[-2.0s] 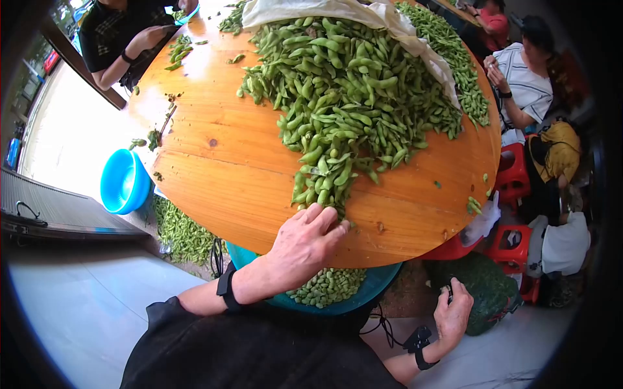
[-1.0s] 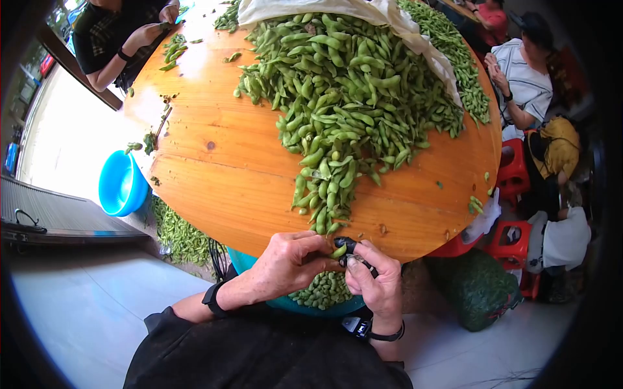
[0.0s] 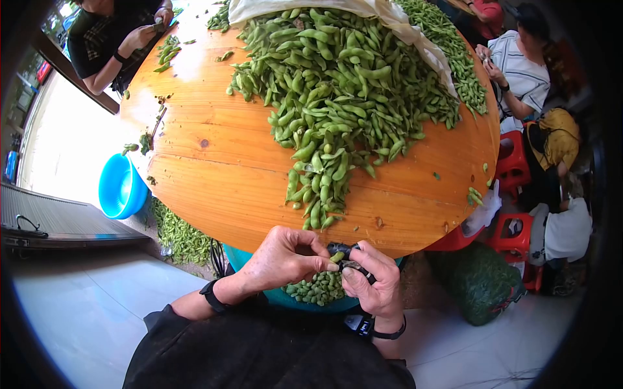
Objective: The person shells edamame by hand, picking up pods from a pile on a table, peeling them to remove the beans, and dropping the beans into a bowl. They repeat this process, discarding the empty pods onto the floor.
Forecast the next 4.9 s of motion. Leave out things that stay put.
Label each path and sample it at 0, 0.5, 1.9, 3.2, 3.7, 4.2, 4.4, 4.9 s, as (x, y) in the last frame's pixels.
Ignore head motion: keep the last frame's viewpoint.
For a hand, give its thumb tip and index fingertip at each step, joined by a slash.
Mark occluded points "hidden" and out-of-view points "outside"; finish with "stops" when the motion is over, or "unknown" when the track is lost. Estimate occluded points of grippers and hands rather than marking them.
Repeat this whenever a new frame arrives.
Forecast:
green edamame pod: hidden hidden hidden hidden (343, 234) (346, 247) (349, 247) (349, 256)
left hand: (332, 262)/(328, 266) (333, 265)/(328, 271) (339, 266)/(342, 258) (325, 241)/(334, 223) (330, 239)/(328, 234) (336, 254)/(336, 252) (335, 250)/(335, 247) (344, 259)/(339, 263)
right hand: (345, 269)/(344, 258) (350, 268)/(345, 249) (353, 262)/(362, 249) (446, 286)/(449, 280) (361, 252)/(357, 238) (354, 256)/(348, 242) (357, 261)/(349, 249) (355, 260)/(355, 252)

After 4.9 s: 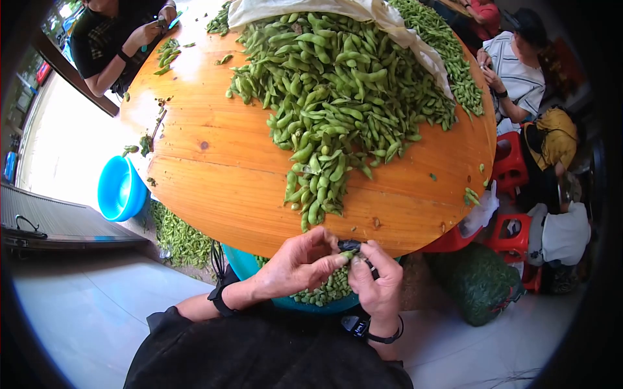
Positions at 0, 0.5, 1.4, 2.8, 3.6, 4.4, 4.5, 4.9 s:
green edamame pod: (347, 256) (339, 248) (418, 292) hidden hidden hidden hidden hidden
left hand: (342, 259)/(337, 262) (332, 249)/(350, 243) (330, 302)/(337, 285) (328, 235)/(324, 233) (333, 240)/(334, 234) (333, 238)/(336, 256) (333, 237)/(337, 253) (339, 248)/(342, 254)
right hand: (353, 260)/(352, 252) (351, 261)/(352, 250) (433, 297)/(433, 287) (343, 243)/(338, 229) (348, 247)/(343, 237) (340, 252)/(350, 243) (342, 252)/(351, 244) (350, 252)/(357, 241)

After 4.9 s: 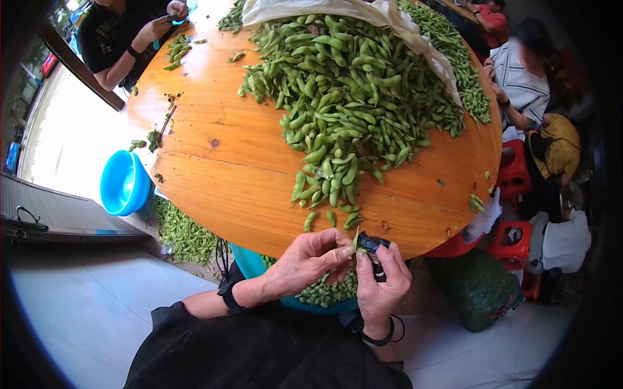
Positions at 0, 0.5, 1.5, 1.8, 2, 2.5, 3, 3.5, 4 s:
green edamame pod: (355, 243) (354, 254) (365, 257) (435, 293) (424, 296) (384, 301) hidden hidden hidden
small green edamame pod: hidden hidden hidden hidden hidden hidden hidden (321, 271) (336, 256)
left hand: (351, 250)/(353, 257) (351, 261)/(346, 257) (346, 263)/(360, 260) (326, 302)/(342, 301) (303, 292)/(312, 287) (295, 284)/(292, 278) (274, 280)/(274, 277) (310, 270)/(315, 261) (328, 259)/(333, 260)
right hand: (360, 255)/(368, 243) (357, 259)/(363, 247) (378, 254)/(379, 239) (444, 292)/(447, 282) (434, 297)/(437, 290) (392, 298)/(394, 288) (436, 297)/(446, 288) (332, 282)/(341, 268) (348, 266)/(347, 250)

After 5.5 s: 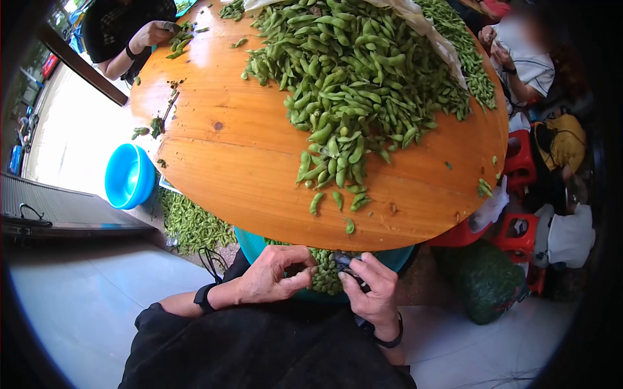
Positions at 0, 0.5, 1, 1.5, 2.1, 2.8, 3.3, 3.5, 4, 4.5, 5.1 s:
green edamame pod: (315, 203) (315, 203) (315, 203) (326, 217) (339, 234) (348, 234) (327, 267) (339, 247) (337, 240) (349, 243) (348, 251)
left hand: (310, 276)/(307, 271) (305, 270)/(308, 264) (245, 256)/(243, 251) (311, 216)/(311, 202) (330, 238)/(325, 240) (339, 238)/(334, 228) (335, 245)/(334, 252) (346, 243)/(342, 241) (336, 248)/(342, 238) (341, 247)/(338, 247) (341, 262)/(341, 251)
right hand: (343, 275)/(347, 263) (345, 265)/(351, 253) (348, 234)/(356, 217) (438, 262)/(447, 253) (349, 248)/(340, 231) (352, 246)/(347, 236) (340, 266)/(336, 265) (344, 262)/(339, 257) (349, 256)/(350, 245) (364, 244)/(373, 231) (349, 257)/(353, 242)

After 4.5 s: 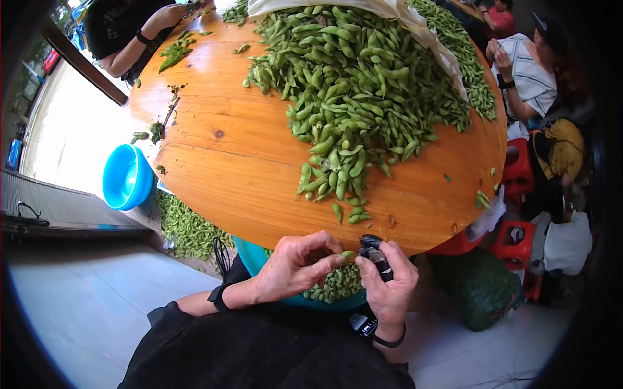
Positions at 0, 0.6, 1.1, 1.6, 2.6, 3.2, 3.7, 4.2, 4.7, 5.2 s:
green edamame pod: (348, 255) (347, 263) (346, 269) (339, 265) hidden hidden hidden hidden hidden hidden
green edamame pod: (338, 212) (338, 212) (338, 212) (338, 212) hidden (359, 244) (359, 249) hidden hidden hidden
green edamame pod: hidden hidden hidden hidden hidden (304, 181) (304, 181) (304, 181) (304, 178) (318, 204)
left hand: (341, 259)/(338, 258) (340, 274)/(340, 263) (341, 272)/(342, 263) (336, 265)/(347, 267) (329, 224)/(342, 213) (354, 248)/(349, 246) (354, 250)/(349, 261) (336, 260)/(344, 239) (296, 195)/(297, 184) (311, 217)/(312, 209)
right hand: (362, 256)/(371, 244) (347, 269)/(352, 254) (357, 260)/(350, 239) (347, 264)/(356, 247) (460, 270)/(465, 266) (365, 256)/(359, 242) (362, 258)/(363, 248) (351, 263)/(355, 254) (450, 299)/(453, 288) (393, 263)/(392, 251)

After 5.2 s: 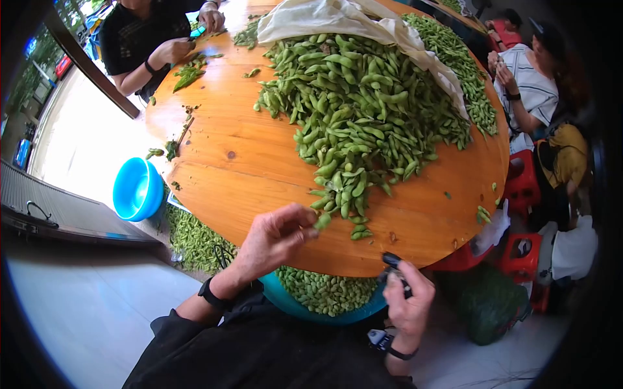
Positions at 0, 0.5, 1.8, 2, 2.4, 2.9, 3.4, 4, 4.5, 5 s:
green edamame pod: (322, 222) (352, 258) (351, 270) (354, 269) (352, 268) (349, 273) (355, 268) (384, 284) hidden hidden
left hand: (315, 233)/(316, 226) (335, 264)/(342, 254) (345, 269)/(347, 276) (346, 270)/(348, 273) (346, 271)/(347, 273) (351, 279)/(355, 278) (348, 269)/(358, 268) (340, 278)/(360, 273) (311, 206)/(313, 194) (331, 245)/(329, 241)
right hand: (392, 277)/(391, 266) (358, 265)/(359, 255) (364, 271)/(359, 263) (364, 267)/(366, 253) (361, 267)/(362, 257) (362, 266)/(359, 264) (364, 266)/(373, 255) (402, 273)/(406, 259) (461, 293)/(465, 289) (359, 264)/(355, 247)

